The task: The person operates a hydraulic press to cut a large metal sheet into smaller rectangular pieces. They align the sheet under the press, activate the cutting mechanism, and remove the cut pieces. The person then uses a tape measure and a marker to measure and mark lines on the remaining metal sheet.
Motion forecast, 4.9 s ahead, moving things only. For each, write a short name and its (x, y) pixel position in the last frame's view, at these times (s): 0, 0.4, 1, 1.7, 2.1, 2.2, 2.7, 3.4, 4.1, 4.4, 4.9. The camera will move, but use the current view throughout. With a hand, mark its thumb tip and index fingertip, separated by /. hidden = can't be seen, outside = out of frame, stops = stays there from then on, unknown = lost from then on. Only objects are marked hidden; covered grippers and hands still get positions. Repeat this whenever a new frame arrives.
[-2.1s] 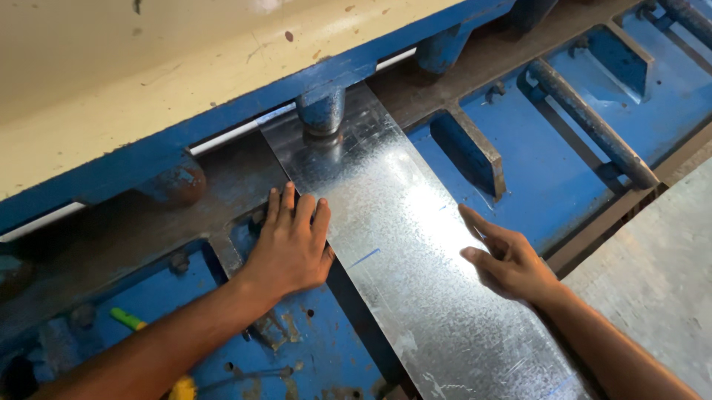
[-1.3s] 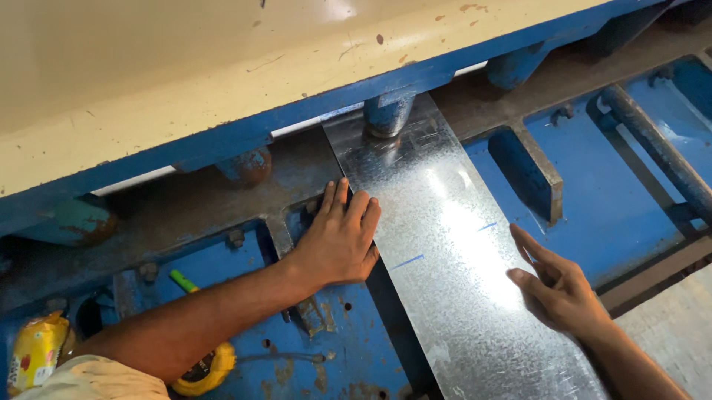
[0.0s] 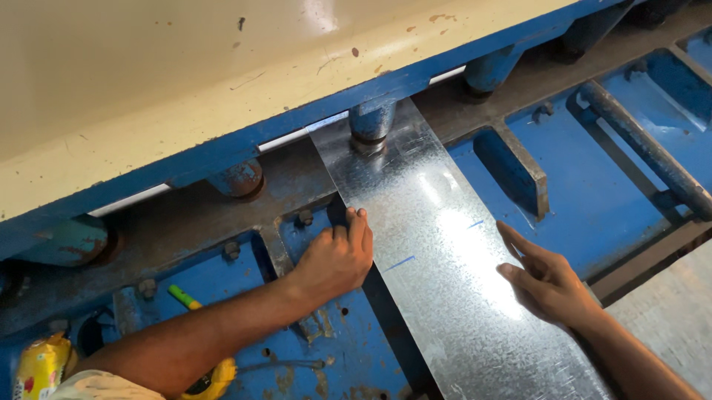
long galvanized metal sheet: (441, 253) (442, 255) (440, 257) (458, 270) (497, 250) (494, 248) (473, 237) (481, 281) (467, 257) (457, 245) (448, 229)
left hand: (356, 241)/(358, 209) (357, 242)/(358, 210) (356, 238)/(357, 208) (356, 236)/(362, 203) (226, 158)/(181, 122) (131, 142)/(59, 101) outside (158, 234)/(139, 194) (386, 236)/(407, 208) (368, 210)/(372, 178) (373, 218)/(374, 192)
right hand: (505, 270)/(499, 226) (504, 271)/(498, 223) (491, 262)/(505, 250) (477, 160)/(499, 184) (555, 272)/(567, 298) unknown

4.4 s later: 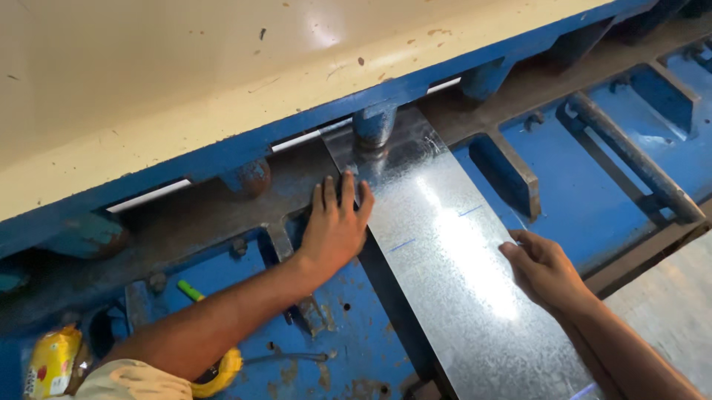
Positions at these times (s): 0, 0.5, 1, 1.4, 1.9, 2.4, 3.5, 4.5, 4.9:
long galvanized metal sheet: (449, 258) (440, 242) (445, 246) (444, 248) (442, 245) (439, 247) (439, 249) (450, 256) (445, 250)
left hand: (361, 222)/(365, 191) (366, 230)/(367, 204) (363, 225)/(365, 206) (364, 219)/(364, 205) (361, 220)/(359, 197) (358, 219)/(358, 198) (358, 215)/(368, 194) (351, 213)/(349, 183) (354, 215)/(347, 186)
right hand: (504, 245)/(504, 240) (508, 256)/(501, 258) (505, 254)/(499, 259) (506, 257)/(503, 254) (510, 254)/(503, 252) (503, 253)/(505, 250) (464, 194)/(464, 200) (493, 239)/(492, 242) (508, 249)/(501, 245)

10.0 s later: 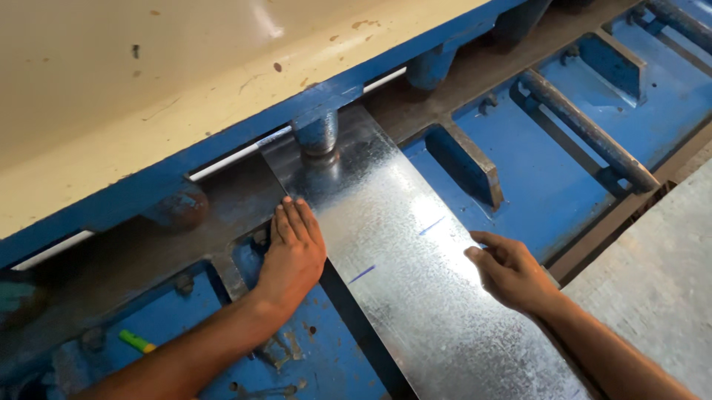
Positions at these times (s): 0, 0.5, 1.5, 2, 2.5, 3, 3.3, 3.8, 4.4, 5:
long galvanized metal sheet: (412, 260) (408, 256) (407, 255) (406, 268) (407, 263) (400, 244) (400, 241) (421, 263) (423, 259) (423, 254)
left hand: (305, 232)/(297, 201) (300, 229)/(295, 200) (296, 235)/(296, 208) (293, 239)/(292, 211) (297, 231)/(291, 202) (323, 252)/(291, 199) (308, 230)/(301, 195) (317, 240)/(316, 225) (321, 231)/(317, 214) (321, 234)/(311, 198)
right hand: (469, 252)/(466, 241) (467, 251)/(465, 236) (465, 245)/(465, 233) (465, 249)/(464, 236) (457, 242)/(474, 263) (461, 245)/(473, 272) (459, 250)/(467, 268) (447, 154)/(457, 158) (472, 238)/(482, 230) (490, 257)/(491, 233)

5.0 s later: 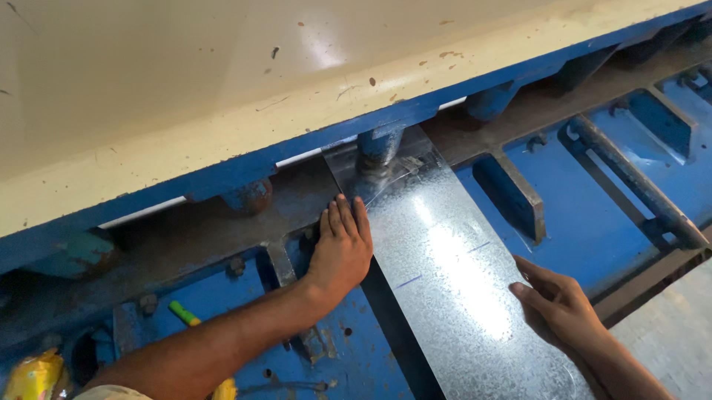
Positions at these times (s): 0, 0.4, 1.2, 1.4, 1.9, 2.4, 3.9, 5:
left hand: (357, 234)/(354, 199) (358, 234)/(354, 199) (354, 233)/(350, 199) (351, 232)/(348, 198) (353, 233)/(350, 198) (355, 234)/(352, 202) (347, 240)/(355, 220) (367, 238)/(371, 217)
right hand: (513, 283)/(514, 262) (512, 281)/(513, 254) (510, 283)/(506, 251) (507, 284)/(500, 250) (508, 286)/(505, 253) (512, 287)/(506, 251) (497, 281)/(501, 248) (496, 260)/(504, 220)

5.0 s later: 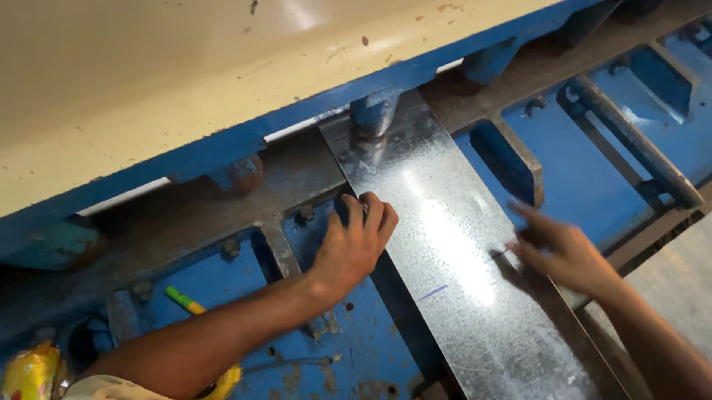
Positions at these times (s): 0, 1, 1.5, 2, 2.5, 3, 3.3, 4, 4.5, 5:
long galvanized metal sheet: (447, 251) (463, 256) (458, 246) (455, 250) (455, 249) (454, 249) (453, 248) (455, 246) (458, 241) (458, 238)
left hand: (372, 221)/(376, 199) (380, 238)/(365, 193) (381, 245)/(367, 176) (377, 246)/(365, 175) (366, 240)/(365, 172) (381, 241)/(368, 171) stops
right hand: (505, 242)/(513, 200) (525, 264)/(519, 229) (521, 259)/(518, 230) (514, 260)/(509, 232) (512, 262)/(506, 230) (516, 259)/(508, 223) (514, 258)/(507, 222) (514, 256)/(508, 223) (517, 256)/(518, 228) (518, 256)/(517, 227)

